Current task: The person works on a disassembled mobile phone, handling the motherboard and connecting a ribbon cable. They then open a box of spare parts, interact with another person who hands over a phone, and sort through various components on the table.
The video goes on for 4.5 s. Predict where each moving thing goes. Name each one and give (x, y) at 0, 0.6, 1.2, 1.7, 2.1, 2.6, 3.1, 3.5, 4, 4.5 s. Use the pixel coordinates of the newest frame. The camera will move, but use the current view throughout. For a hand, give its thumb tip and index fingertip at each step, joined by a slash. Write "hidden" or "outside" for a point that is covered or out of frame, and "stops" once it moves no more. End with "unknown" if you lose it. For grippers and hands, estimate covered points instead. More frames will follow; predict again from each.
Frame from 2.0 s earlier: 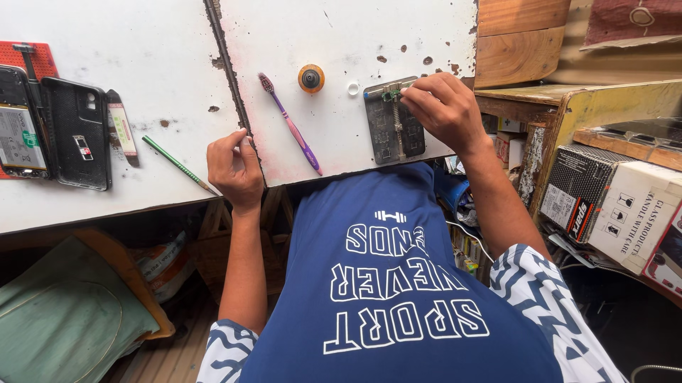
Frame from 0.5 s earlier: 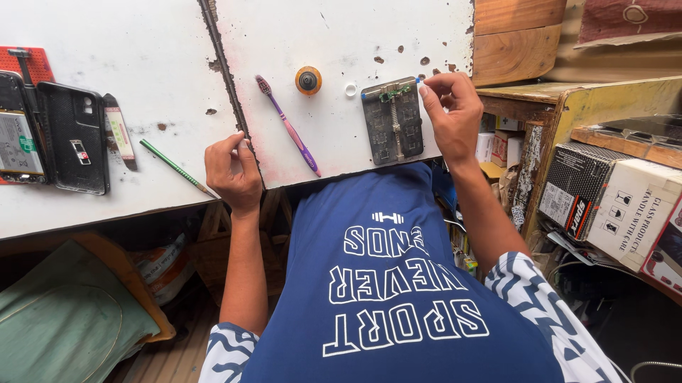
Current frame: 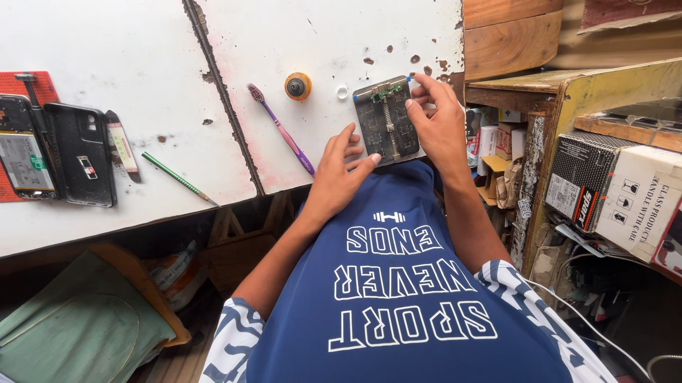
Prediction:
black PCB holder with small green circuit board: (388, 122) (392, 161) (382, 217) (391, 222) (392, 225) (392, 226) (382, 220) (383, 219) (332, 221) (281, 244)
left hand: (372, 156)/(351, 125) (366, 172)/(358, 154) (381, 209)/(386, 182) (389, 220)/(395, 196) (394, 224)/(400, 199) (399, 223)/(407, 197) (373, 207)/(381, 174) (373, 203)/(383, 172) (306, 205)/(299, 182) (248, 234)/(239, 212)
right hand: (410, 103)/(416, 77) (412, 143)/(409, 122) (404, 207)/(404, 163) (404, 216)/(408, 187) (410, 218)/(412, 190) (412, 215)/(414, 187) (405, 196)/(418, 169) (396, 189)/(403, 179) (416, 114)/(415, 108) (400, 127)/(395, 123)

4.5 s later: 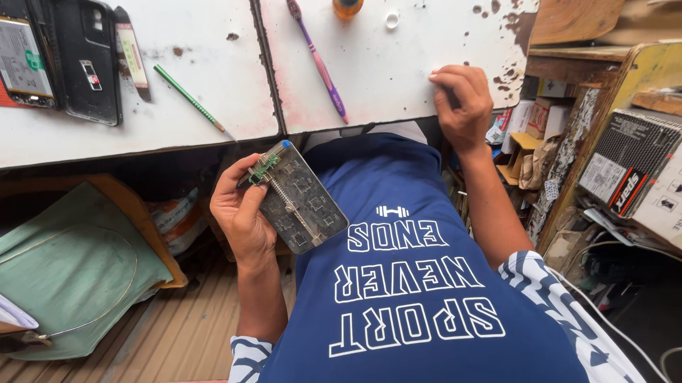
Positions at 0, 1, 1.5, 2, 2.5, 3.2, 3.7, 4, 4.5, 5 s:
black PCB holder with small green circuit board: (296, 198) (366, 306) (401, 258) (401, 254) (401, 251) (342, 242) (357, 302) (318, 301) (268, 299) (273, 297)
left hand: (263, 181)/(255, 157) (345, 302)/(335, 292) (390, 257)/(389, 250) (349, 173)/(350, 172) (394, 247)/(394, 246) (328, 251)/(317, 245) (329, 286)/(311, 277) (278, 277)/(256, 270) (220, 277)/(194, 263) (227, 272)/(204, 256)
right hand: (439, 86)/(436, 80) (499, 64)/(498, 56) (379, 173)/(373, 172) (369, 169)/(367, 167) (367, 160)/(368, 159) (348, 206)/(341, 202) (341, 278)/(336, 280) (299, 262)/(283, 273) (255, 235)/(232, 251) (265, 237)/(242, 249)

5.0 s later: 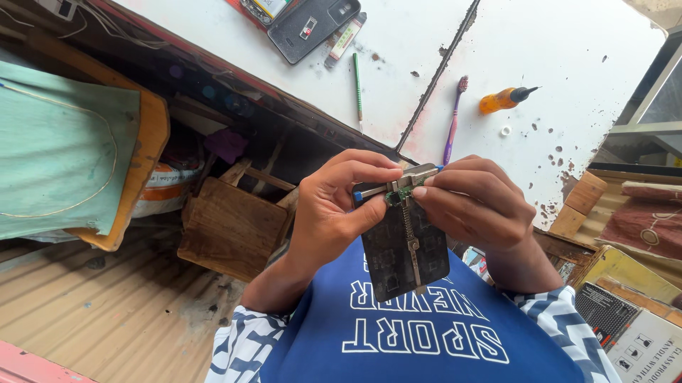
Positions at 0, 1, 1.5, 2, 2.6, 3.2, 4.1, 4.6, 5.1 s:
left hand: (387, 199)/(394, 175) (383, 189)/(392, 166) (385, 189)/(394, 166) (386, 189)/(394, 165) (392, 195)/(401, 171) (393, 193)/(402, 170) (391, 193)/(401, 168) (389, 201)/(398, 175) (390, 214)/(400, 190)
right hand: (415, 196)/(420, 186) (413, 187)/(416, 181) (414, 191)/(415, 178) (417, 183)/(420, 176) (422, 192)/(430, 182) (422, 193)/(429, 184) (425, 194)/(426, 181) (421, 201)/(418, 192) (425, 211)/(421, 210)

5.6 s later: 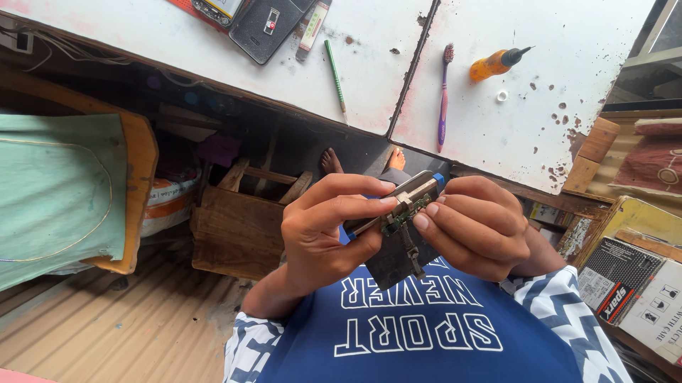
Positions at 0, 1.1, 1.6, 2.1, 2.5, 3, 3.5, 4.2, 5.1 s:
black PCB holder with small green circuit board: (404, 234) (404, 233) (403, 232) (402, 234) (403, 234) (403, 234) (403, 236) (432, 180) (453, 140)
left hand: (382, 222)/(392, 202) (388, 221)/(395, 202) (391, 220)/(398, 201) (389, 221)/(398, 202) (389, 219)/(397, 200) (390, 218)/(399, 201) (388, 214)/(393, 191) (422, 148)/(431, 126) (451, 107)/(463, 98)
right hand: (419, 214)/(416, 215) (420, 215)/(418, 214) (413, 219)/(421, 215) (411, 218)/(418, 215) (411, 218)/(418, 214) (412, 219)/(420, 213) (408, 212)/(414, 207) (501, 133)/(508, 132) (553, 176)/(562, 172)

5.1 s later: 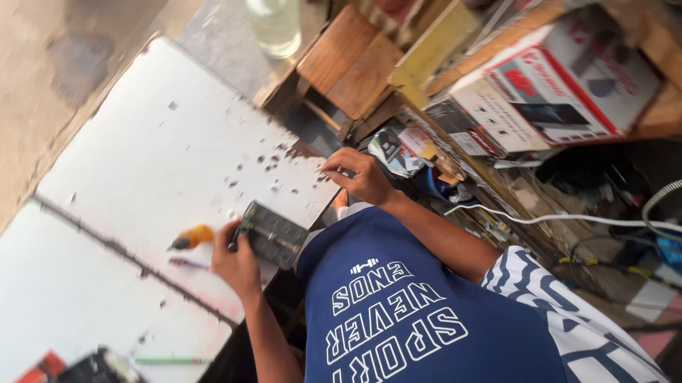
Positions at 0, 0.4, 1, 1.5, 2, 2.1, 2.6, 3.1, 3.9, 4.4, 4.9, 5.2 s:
white and red Bhajwad cardboard box: (581, 69) (581, 69) (545, 92) (203, 124) (206, 135) (205, 141) (209, 142) (145, 147) stops
clear plastic bag of small metal parts: hidden hidden hidden hidden hidden hidden (205, 144) (187, 145) (99, 151) (114, 197) (130, 190) (126, 190)
left hand: (242, 233)/(237, 221) (234, 237)/(230, 221) (274, 244)/(274, 233) (201, 143)/(166, 139) (158, 155)/(157, 157) (141, 149)/(139, 149) (174, 139)/(158, 101) (170, 137)/(142, 101) (118, 196)/(76, 136) (134, 218)/(88, 163) (163, 215)/(112, 164) (159, 210)/(104, 156)
right hand: (330, 174)/(328, 167) (551, 125)/(586, 99) (519, 155)/(594, 80) (238, 162)/(205, 99) (270, 141)/(240, 106) (263, 123)/(240, 102) (223, 87)/(224, 81) (196, 137)/(186, 123) (73, 127)/(78, 116) (269, 167)/(260, 160) (174, 169)/(172, 161) (136, 161)/(123, 156)

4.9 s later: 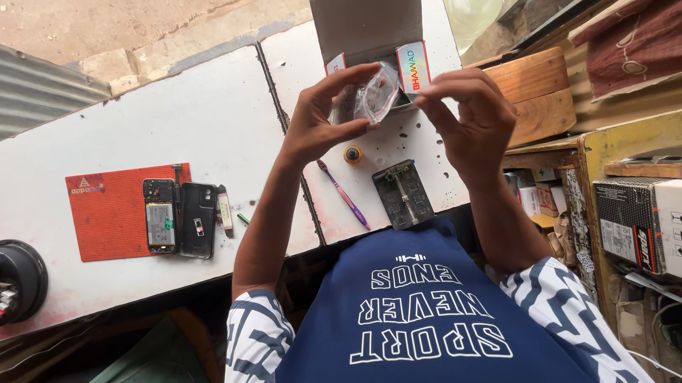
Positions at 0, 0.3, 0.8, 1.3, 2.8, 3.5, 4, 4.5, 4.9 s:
clear plastic bag of small metal parts: (365, 96) (366, 94) (324, 73) hidden (269, 144) stops
crumpled clear plastic bag of spares: (392, 98) (392, 98) (392, 98) (392, 98) (379, 85) (372, 83) (370, 81) (367, 79) (354, 86)
white and teal Suyan packet: (398, 85) (398, 85) (398, 85) (398, 85) (397, 72) (428, 56) (481, 93) (440, 137) (413, 144)
left hand: (374, 130)/(372, 68) (378, 125)/(374, 59) (330, 64)/(319, 58) (295, 110)/(270, 93) (386, 96)/(366, 77) (367, 82)/(356, 64) (366, 80)/(358, 65) (369, 77)/(354, 54) (352, 80)/(340, 65)
right hand: (421, 103)/(430, 95) (413, 79)/(414, 70) (379, 72)/(378, 37) (404, 89)/(414, 73) (397, 99)/(408, 75) (426, 65)/(431, 59) (477, 103)/(473, 80) (434, 140)/(436, 130) (416, 151)/(421, 132)

